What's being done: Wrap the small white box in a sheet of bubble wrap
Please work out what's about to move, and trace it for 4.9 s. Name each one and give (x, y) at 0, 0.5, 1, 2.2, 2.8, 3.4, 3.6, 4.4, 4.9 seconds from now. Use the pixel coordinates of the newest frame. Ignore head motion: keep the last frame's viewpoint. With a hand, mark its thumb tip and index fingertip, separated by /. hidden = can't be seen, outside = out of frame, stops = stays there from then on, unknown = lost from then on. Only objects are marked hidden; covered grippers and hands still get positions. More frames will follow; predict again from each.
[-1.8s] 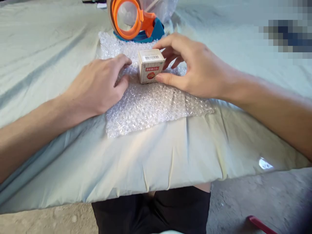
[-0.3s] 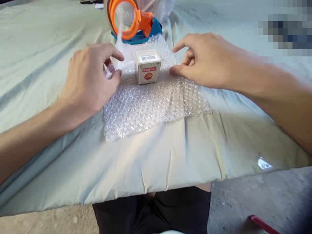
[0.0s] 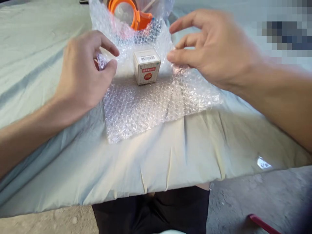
small white box with red label: (147, 67) (147, 67) (147, 67) hidden (147, 78) (147, 76) (143, 77) (141, 76) (141, 75)
sheet of bubble wrap: (151, 90) (151, 86) (149, 88) hidden (146, 85) (148, 78) (138, 86) (143, 92) (151, 76)
left hand: (113, 64)/(120, 58) (105, 45)/(119, 41) (129, 62)/(144, 45) unknown
right hand: (167, 58)/(169, 37) (162, 59)/(155, 44) (153, 68)/(145, 64) unknown

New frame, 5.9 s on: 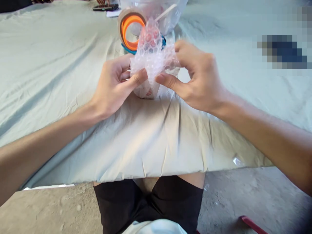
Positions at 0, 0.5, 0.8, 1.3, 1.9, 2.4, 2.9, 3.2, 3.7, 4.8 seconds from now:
sheet of bubble wrap: (150, 65) (152, 70) (151, 73) (152, 76) (148, 80) (151, 84) (152, 85) (152, 85) (153, 84) (155, 86)
left hand: (161, 68)/(147, 78) (158, 71)/(138, 59) (153, 72)/(139, 51) (149, 67)/(143, 67) (148, 85)/(152, 66) (155, 98)/(153, 69) (150, 95)/(154, 69) (152, 98)/(152, 73) (148, 99)/(153, 66) (159, 91)/(172, 34)
right hand: (151, 80)/(157, 80) (146, 76)/(165, 66) (148, 76)/(167, 50) (151, 73)/(157, 76) (156, 73)/(156, 81) (147, 97)/(147, 67) (146, 102)/(141, 60) (153, 85)/(145, 31) (147, 97)/(137, 62) (146, 98)/(135, 72)

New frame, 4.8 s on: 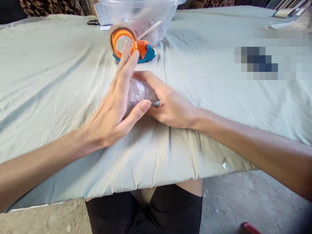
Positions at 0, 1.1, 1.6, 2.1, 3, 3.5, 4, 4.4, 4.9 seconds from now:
sheet of bubble wrap: (142, 94) (139, 96) (143, 96) (142, 97) (142, 97) (142, 97) (142, 98) (137, 97) (136, 97)
piece of clear tape: (225, 166) (225, 166) (225, 166) (225, 166) (222, 163) (192, 131) (161, 98) (132, 67) (133, 80)
left hand: (145, 99)/(152, 48) (141, 97)/(145, 71) (138, 100)/(150, 87) (145, 106)/(145, 87) (141, 105)/(146, 85) (140, 104)/(145, 86) (136, 96)/(143, 82) (140, 99)/(138, 89) (142, 97)/(138, 91)
right hand: (134, 106)/(123, 81) (134, 107)/(133, 86) (134, 111)/(131, 76) (207, 138)/(188, 93) (213, 172)/(210, 177) unknown

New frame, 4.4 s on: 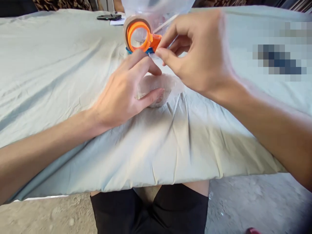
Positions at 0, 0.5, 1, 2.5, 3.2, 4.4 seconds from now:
sheet of bubble wrap: (157, 90) (156, 90) (157, 90) (155, 92) (156, 93) (162, 79)
piece of clear tape: (155, 57) (156, 71) hidden hidden hidden hidden
left hand: (160, 92)/(160, 81) (163, 90)/(160, 83) (173, 90)/(155, 83) (168, 88)/(152, 91) (162, 87)/(154, 89) (161, 75)/(167, 56)
right hand: (157, 51)/(160, 56) (154, 65)/(159, 69) (159, 63)/(155, 68) (156, 65)/(165, 87) (150, 79)/(143, 89) (168, 60)/(159, 57)

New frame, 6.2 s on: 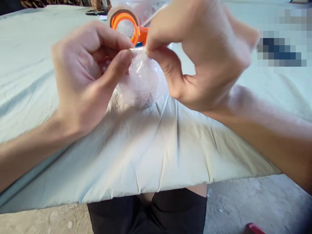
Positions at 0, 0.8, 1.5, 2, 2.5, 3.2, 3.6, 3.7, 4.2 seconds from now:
sheet of bubble wrap: (138, 79) (138, 77) (133, 81) (131, 80) (133, 79) (132, 76) (133, 74) (133, 74) (137, 69)
left hand: (145, 52)/(134, 53) (144, 90)/(142, 67) (135, 94)/(148, 58) (138, 81)/(138, 63) (127, 81)/(141, 62) (125, 83)/(145, 48) (126, 77)/(140, 57) (124, 78)/(138, 57) (123, 86)/(138, 40)
right hand: (152, 37)/(141, 53) (134, 66)/(132, 69) (134, 65)/(129, 56) (136, 70)/(139, 71) (144, 51)/(152, 63) (145, 60)/(146, 67) (144, 46)/(148, 58) (145, 46)/(148, 57) (167, 26)/(168, 35)

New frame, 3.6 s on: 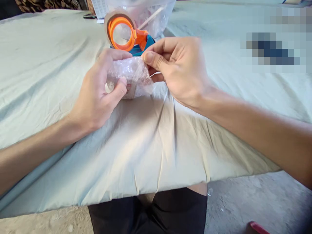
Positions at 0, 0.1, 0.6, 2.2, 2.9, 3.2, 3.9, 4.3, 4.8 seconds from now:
small white box with red label: (128, 88) (128, 88) (128, 89) (127, 87) (127, 87) (132, 76) (163, 53) (172, 66) hidden
sheet of bubble wrap: (130, 78) (130, 78) (134, 74) (131, 101) stops
left hand: (123, 81)/(136, 63) (121, 83)/(134, 62) (121, 89)/(134, 46) unknown
right hand: (140, 52)/(144, 63) (141, 52)/(144, 62) (162, 33)/(162, 41) (167, 53)/(148, 68) (152, 50)/(145, 56) (128, 78)/(136, 58) (162, 60)/(178, 60) (168, 73)/(182, 65) (137, 76)/(137, 72)

